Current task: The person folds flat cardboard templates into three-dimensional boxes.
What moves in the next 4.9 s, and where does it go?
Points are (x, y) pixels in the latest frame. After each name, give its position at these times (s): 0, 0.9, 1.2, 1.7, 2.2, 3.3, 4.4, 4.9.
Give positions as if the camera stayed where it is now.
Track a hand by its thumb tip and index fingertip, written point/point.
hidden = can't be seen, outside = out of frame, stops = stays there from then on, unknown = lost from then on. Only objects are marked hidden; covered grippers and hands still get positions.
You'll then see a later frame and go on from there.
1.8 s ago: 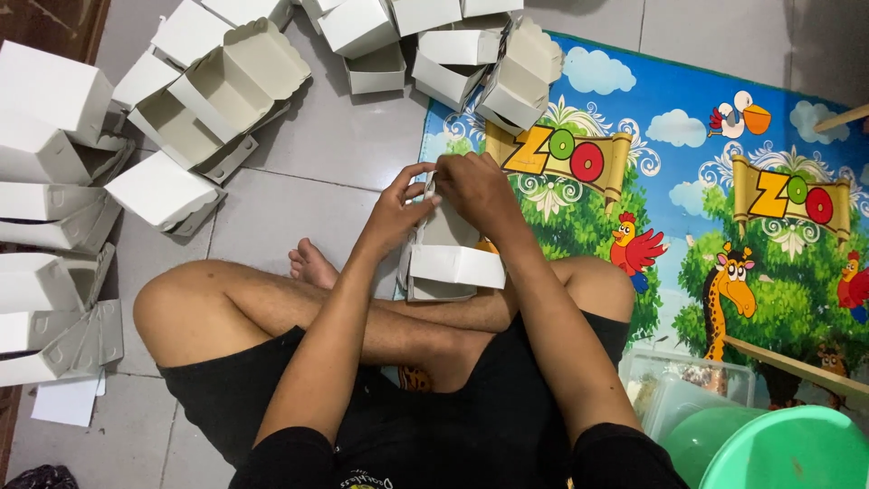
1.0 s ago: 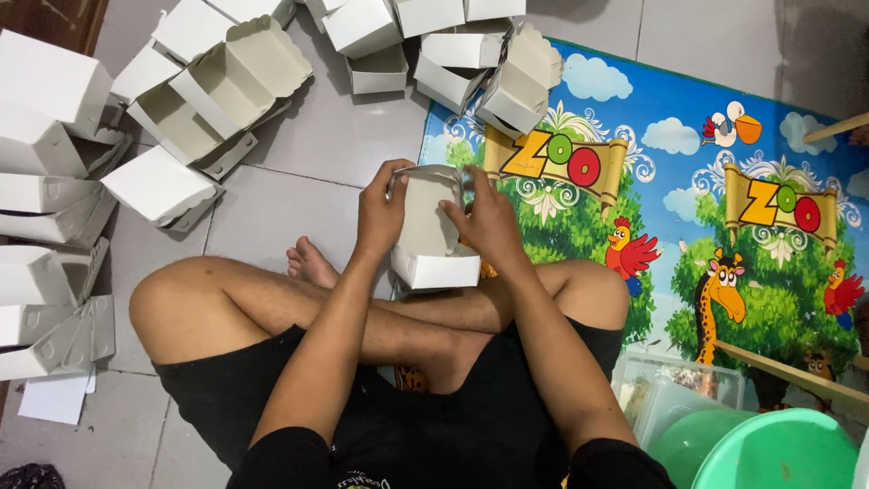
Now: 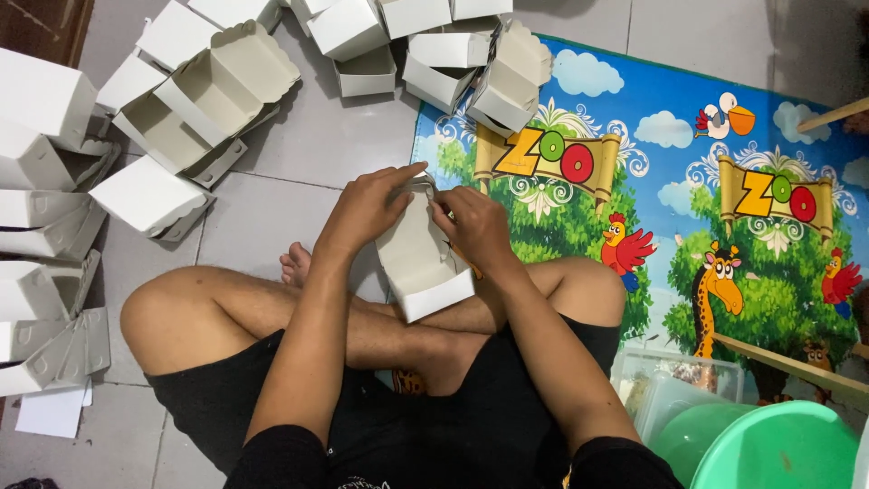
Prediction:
stack of nested white cardboard boxes: (424, 254) (423, 252) (422, 253) (424, 256) (425, 263) (422, 218) (412, 227) (392, 267)
white cardboard clamshell box: (511, 77) (511, 77) (511, 77) (511, 77) (511, 77) (511, 77) (473, 166) (422, 227)
left hand: (403, 201)/(423, 170) (403, 198)/(420, 166) (406, 193)/(422, 169) (407, 196)/(412, 181) (413, 191)/(422, 196) (410, 179)/(412, 175) (396, 175)/(395, 172) (386, 170)/(405, 170)
right hand: (433, 200)/(437, 203) (432, 190)/(430, 187) (431, 191)/(436, 199) (433, 195)/(430, 186) (432, 196)/(446, 216) (423, 229)/(440, 201) (478, 245)/(475, 245) (431, 283)/(428, 279)

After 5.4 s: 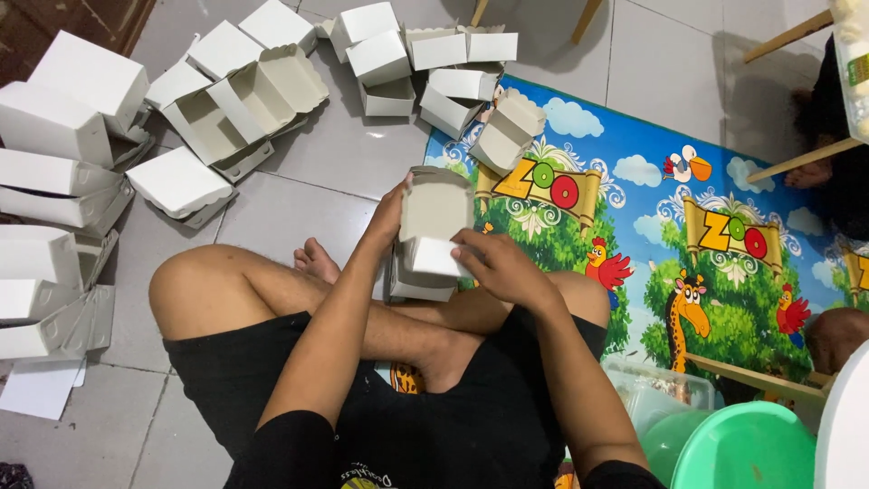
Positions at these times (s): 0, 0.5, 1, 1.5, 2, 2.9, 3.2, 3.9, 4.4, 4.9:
stack of nested white cardboard boxes: (418, 283) (416, 288) (394, 276) (389, 281) (441, 248) (441, 261) (441, 265) (444, 267) (443, 262) (445, 244)
white cardboard clamshell box: (437, 224) (441, 228) (439, 245) (428, 257) (441, 249) (441, 262) (441, 266) (443, 268) (443, 264) hidden
left hand: (408, 178)/(413, 183) (431, 199)/(425, 193) (425, 185)/(431, 190) (421, 197)/(419, 174) (420, 200)/(426, 182) (450, 213)/(440, 171) (448, 220)/(441, 174) (440, 216)/(446, 183) (430, 206)/(438, 187) (428, 197)/(424, 172)
right hand: (462, 248)/(453, 255) (453, 249)/(446, 255) (486, 202)/(485, 196) (459, 220)/(468, 223) (472, 202)/(487, 192) (450, 192)/(443, 182) (445, 194)/(447, 192) (446, 186)/(460, 191) (462, 204)/(461, 199) (461, 208)/(459, 216)

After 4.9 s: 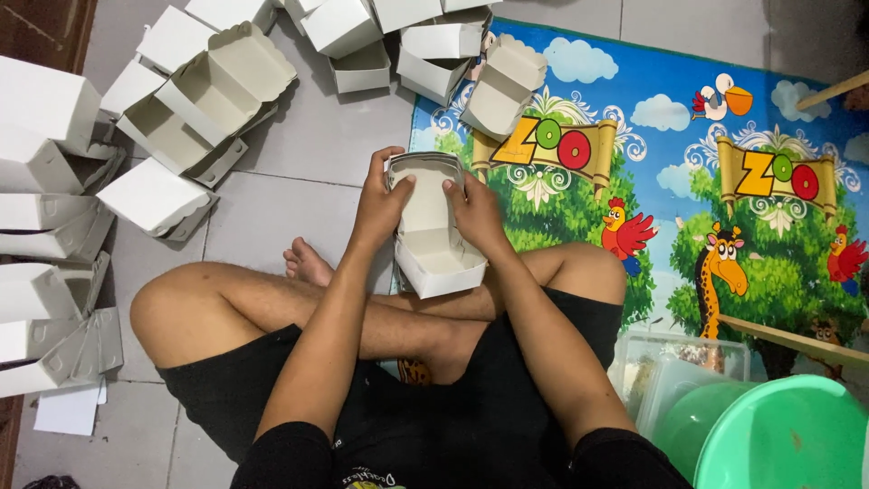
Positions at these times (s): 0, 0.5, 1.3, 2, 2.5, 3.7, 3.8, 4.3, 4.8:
stack of nested white cardboard boxes: (434, 227) (440, 221) (437, 225) (427, 210) (415, 217) (413, 270) (412, 273) (407, 279) (417, 232)
white cardboard clamshell box: (504, 87) (504, 87) (504, 87) (505, 101) (475, 95) (426, 216) stops
left hand: (408, 179)/(402, 150) (414, 178)/(410, 171) (417, 174)/(407, 197) (394, 170)/(400, 167) (384, 168)/(387, 182) (388, 167)/(396, 156) (389, 169)/(396, 156) (379, 158)/(393, 147) (394, 173)/(390, 153)
right hand: (450, 185)/(450, 193) (466, 166)/(460, 183) (465, 166)/(461, 179) (493, 165)/(499, 137) (500, 175)/(492, 169) (470, 232)/(473, 251) (475, 230)/(475, 250) (453, 234)/(461, 258) (449, 191)/(469, 189)

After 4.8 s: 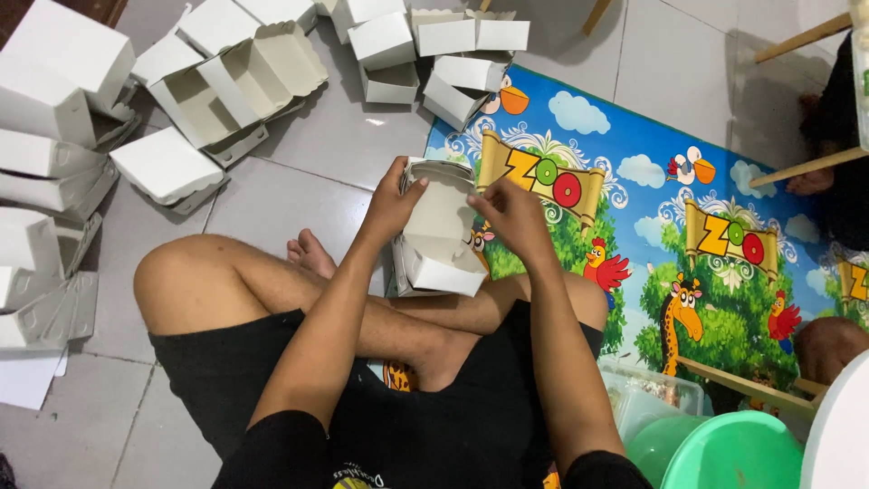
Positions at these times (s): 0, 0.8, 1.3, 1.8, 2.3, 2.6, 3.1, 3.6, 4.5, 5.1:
stack of nested white cardboard boxes: (434, 238) (445, 230) (436, 236) (445, 244) (428, 184) (447, 142) (518, 132) (504, 152) (545, 140) (562, 143)
white cardboard clamshell box: (390, 84) (390, 84) (390, 84) (390, 84) (390, 84) (390, 84) (390, 84) (390, 84) (390, 84) (414, 100)
left hand: (420, 181)/(417, 163) (434, 179)/(436, 180) (431, 182)/(443, 169) (437, 183)/(446, 174) (364, 163)/(357, 155) (403, 187)/(390, 170) (474, 171)/(459, 152) (466, 183)/(453, 167) (421, 83)/(422, 1) (402, 103)/(418, 85)
right hand: (472, 202)/(488, 203) (478, 190)/(499, 173) (472, 189)/(473, 190) (468, 193)/(468, 204) (514, 171)/(473, 179) (511, 165)/(513, 161) (615, 171)/(603, 149) (624, 193)/(604, 189) (582, 183)/(579, 184) (580, 174)/(588, 180)

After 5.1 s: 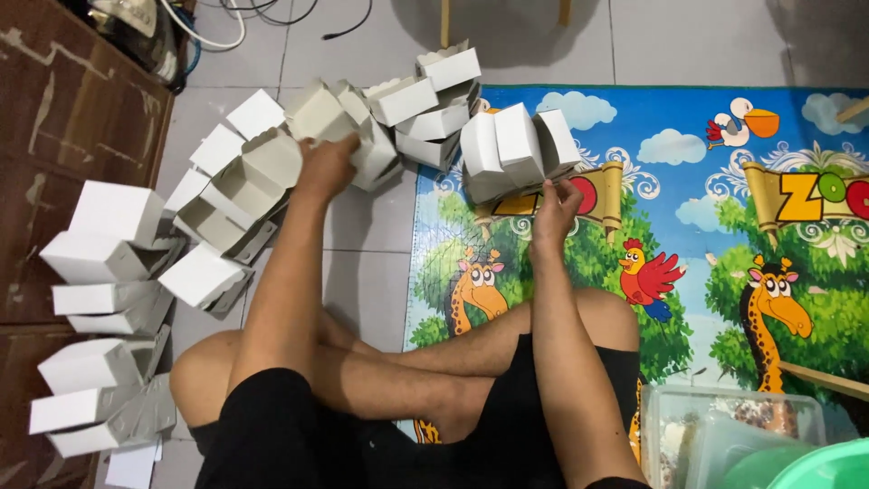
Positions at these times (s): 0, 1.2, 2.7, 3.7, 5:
stack of nested white cardboard boxes: (519, 153) (464, 156) stops
white cardboard clamshell box: (326, 120) (343, 267) (458, 236) (408, 276) (404, 293)
white cardboard clamshell box: (371, 156) (351, 315) (327, 289) (283, 242) (283, 242)
left hand: (347, 169)/(357, 147) (356, 280)/(357, 254) (342, 253)/(347, 246) (337, 237)/(348, 237) (354, 253)/(366, 233)
right hand: (544, 182)/(561, 182) (408, 232)/(428, 210) (464, 286)/(455, 267) (436, 275)/(444, 278) (398, 255)/(389, 253)

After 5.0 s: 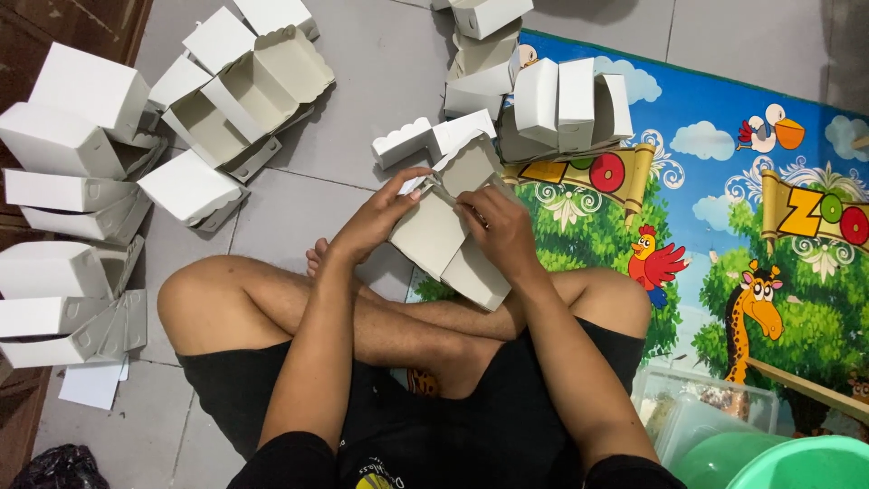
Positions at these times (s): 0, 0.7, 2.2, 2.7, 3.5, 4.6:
left hand: (412, 193)/(423, 173) (424, 199)/(431, 166) (415, 186)/(436, 172) (415, 189)/(436, 172) (415, 196)/(433, 179) (428, 203)/(428, 178)
right hand: (463, 204)/(457, 200) (459, 188)/(477, 203) (429, 220)/(425, 216) (435, 215)/(434, 218) (429, 207)/(425, 209) (463, 187)/(478, 205)

